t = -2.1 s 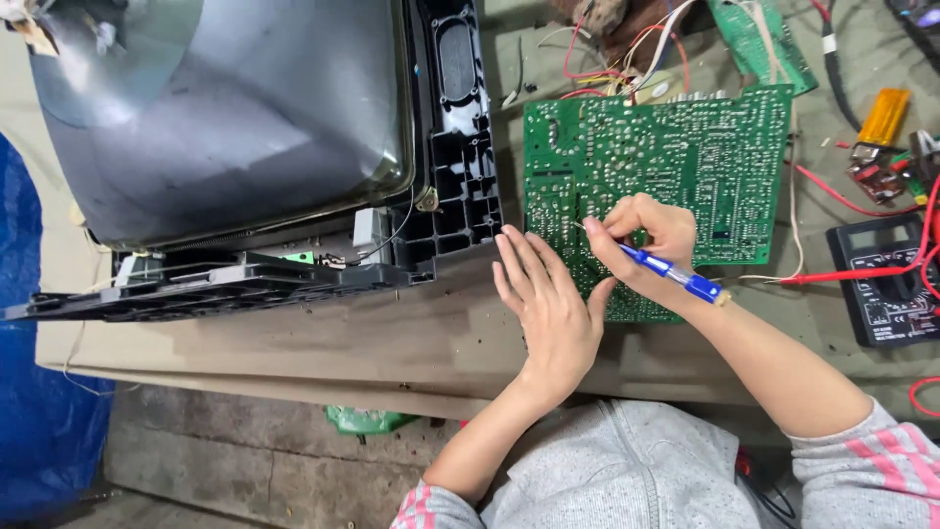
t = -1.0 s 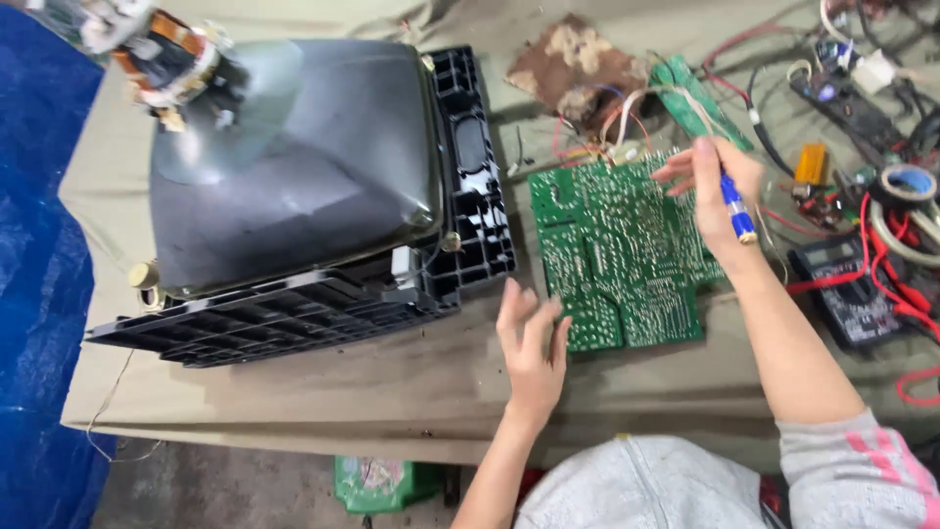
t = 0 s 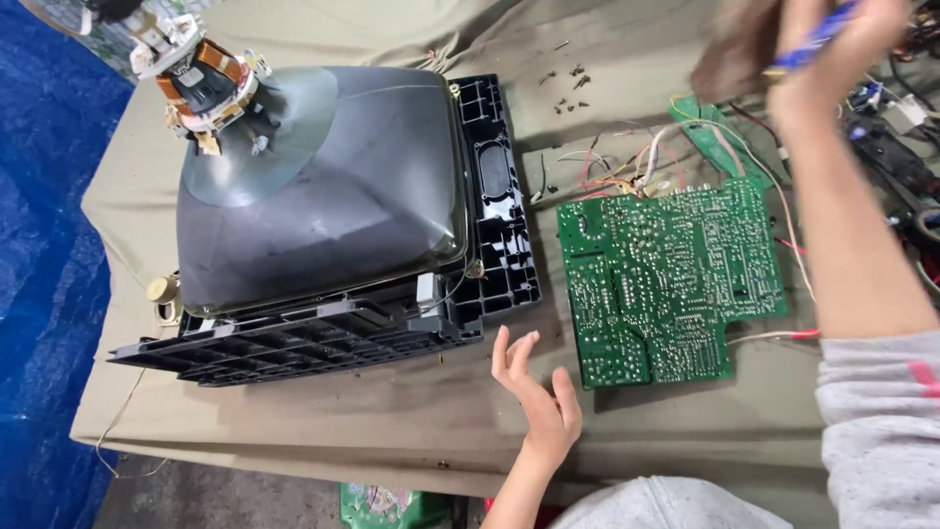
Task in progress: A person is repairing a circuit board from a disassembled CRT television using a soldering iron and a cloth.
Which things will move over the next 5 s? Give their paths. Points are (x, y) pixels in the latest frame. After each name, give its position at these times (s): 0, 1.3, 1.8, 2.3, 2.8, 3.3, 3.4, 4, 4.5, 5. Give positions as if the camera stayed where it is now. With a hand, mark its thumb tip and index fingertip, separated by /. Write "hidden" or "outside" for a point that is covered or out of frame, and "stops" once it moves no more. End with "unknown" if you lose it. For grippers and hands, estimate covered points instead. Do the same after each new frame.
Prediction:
blue-handled screwdriver: (811, 43) (842, 479) (744, 522) (851, 518) (709, 369) (628, 405) (618, 404) (613, 413) (693, 391) (718, 414)
brown camouflage cloth: (739, 51) (726, 370) (730, 382) (719, 383) (675, 433) (659, 422) (657, 420) (676, 420) (648, 410) (637, 409)
left hand: (555, 368)/(531, 337) (616, 397)/(624, 389) (624, 410)/(622, 404) (611, 470)/(619, 453) (650, 436)/(647, 437) (571, 376)/(581, 364) (564, 365)/(577, 356) (548, 381)/(559, 376) (565, 367)/(573, 349) (596, 369)/(593, 364)
right hand: outside/(786, 23) (753, 430)/(766, 432) (650, 478)/(654, 475) (750, 486)/(756, 474) (637, 356)/(634, 349) (594, 357)/(588, 350) (592, 371)/(585, 347) (606, 381)/(591, 363) (648, 369)/(645, 361) (668, 409)/(663, 402)

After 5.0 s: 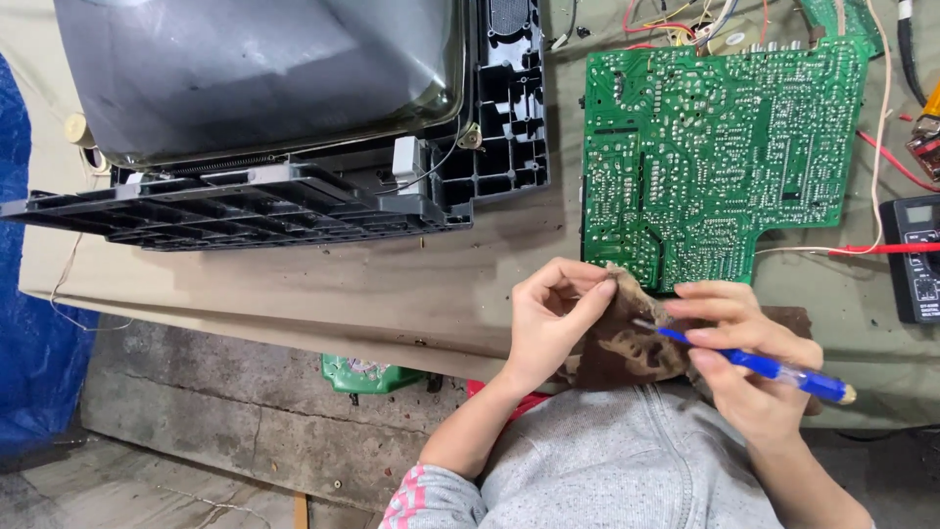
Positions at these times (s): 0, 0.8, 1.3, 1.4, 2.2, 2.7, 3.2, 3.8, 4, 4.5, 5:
blue-handled screwdriver: (755, 363) (745, 365) (723, 342) (710, 350) (712, 346) (713, 376) (707, 357) (712, 365) (706, 368) (680, 330) (657, 273)
brown camouflage cloth: (654, 342) (686, 343) (721, 359) (730, 361) (684, 351) (690, 346) (703, 346) (707, 348) (705, 348) (682, 350) (639, 302)
left hand: (609, 288)/(606, 281) (619, 327)/(625, 319) (627, 354)/(614, 313) (626, 368)/(609, 322) (593, 323)/(595, 308) (605, 315)/(599, 310) (619, 333)/(628, 324) (605, 318)/(584, 300) (608, 327)/(583, 300) (579, 326)/(574, 296) (584, 255)/(566, 208)
right hand: (691, 347)/(687, 338) (677, 344)/(681, 335) (682, 363)/(674, 354) (675, 379)/(664, 368) (644, 345)/(646, 332) (652, 345)/(645, 344) (648, 333)/(644, 330) (672, 342)/(641, 320) (665, 352)/(637, 344) (637, 326)/(620, 330) (629, 236)/(623, 207)

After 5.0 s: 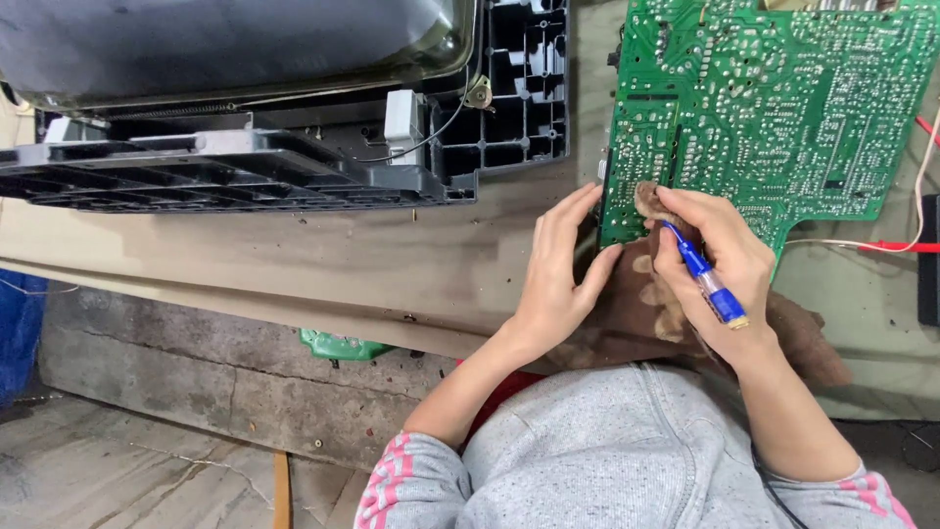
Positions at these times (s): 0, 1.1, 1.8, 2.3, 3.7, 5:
blue-handled screwdriver: (701, 273) (649, 279) (649, 275) (646, 284) (635, 280) (655, 274)
brown camouflage cloth: (676, 306) (699, 297) (705, 300) (711, 300) (720, 304) (732, 302)
left hand: (614, 247)/(597, 190) (624, 258)/(591, 183) (620, 256)/(594, 189) (624, 259)/(595, 184) stops
right hand: (669, 227)/(667, 194) (636, 227)/(637, 195) (636, 225)/(636, 202) (636, 226)/(631, 198) (635, 224)/(622, 193) (643, 215)/(632, 194)

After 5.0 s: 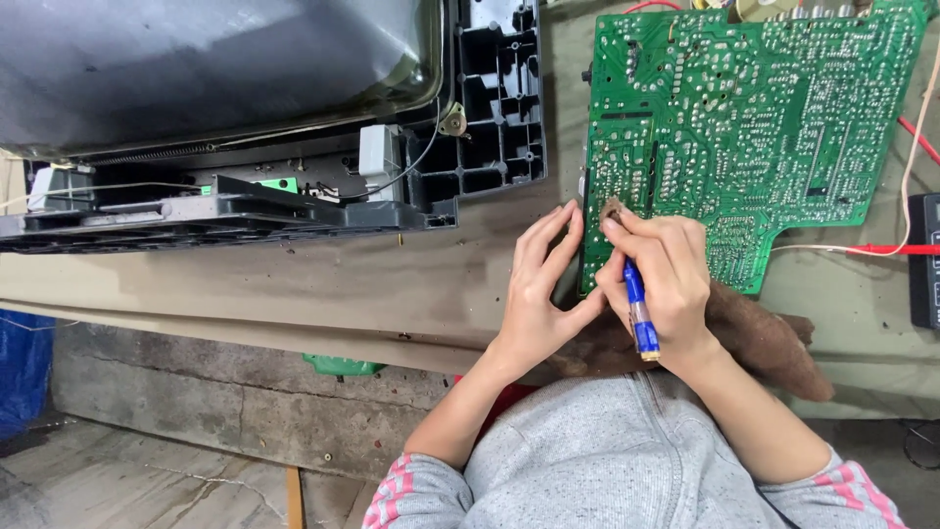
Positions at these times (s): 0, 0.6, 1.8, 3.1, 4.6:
blue-handled screwdriver: (636, 298) (644, 303) (647, 321) (690, 336) (689, 329)
brown camouflage cloth: (712, 326) (716, 329) (719, 339) (739, 363) (774, 315)
left hand: (611, 283)/(579, 211) (609, 281)/(578, 209) (608, 276)/(579, 213) (605, 277)/(589, 221) (609, 259)/(595, 208)
right hand: (621, 239)/(609, 220) (622, 245)/(602, 229) (628, 262)/(615, 248) (671, 272)/(657, 261) (683, 257)/(666, 236)

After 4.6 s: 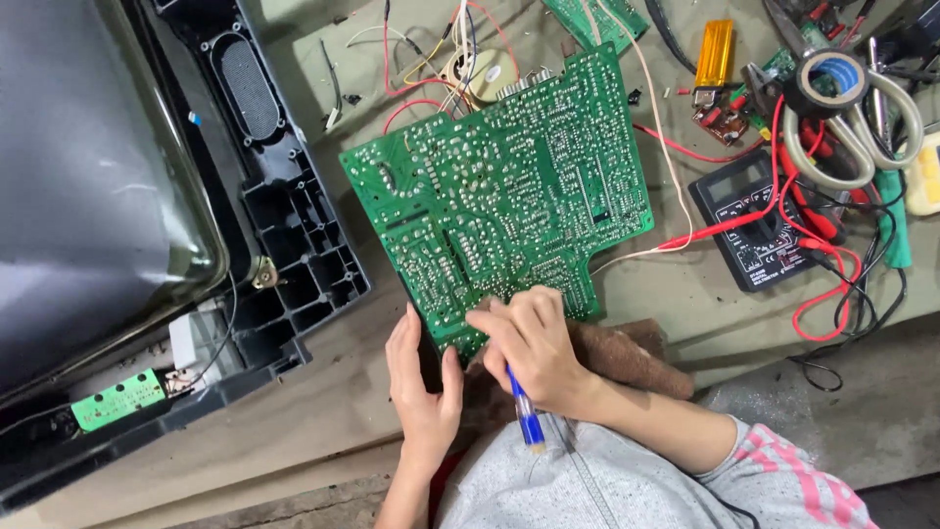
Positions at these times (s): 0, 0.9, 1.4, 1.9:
blue-handled screwdriver: (523, 400) (601, 404) outside (679, 417)
brown camouflage cloth: (587, 360) (609, 363) (607, 445) (328, 438)
left hand: (446, 351)/(412, 314) (467, 387)/(441, 333) (547, 516)/(534, 461) (352, 437)/(323, 435)
right hand: (502, 331)/(475, 322) (541, 355)/(516, 354) outside (620, 381)/(631, 389)

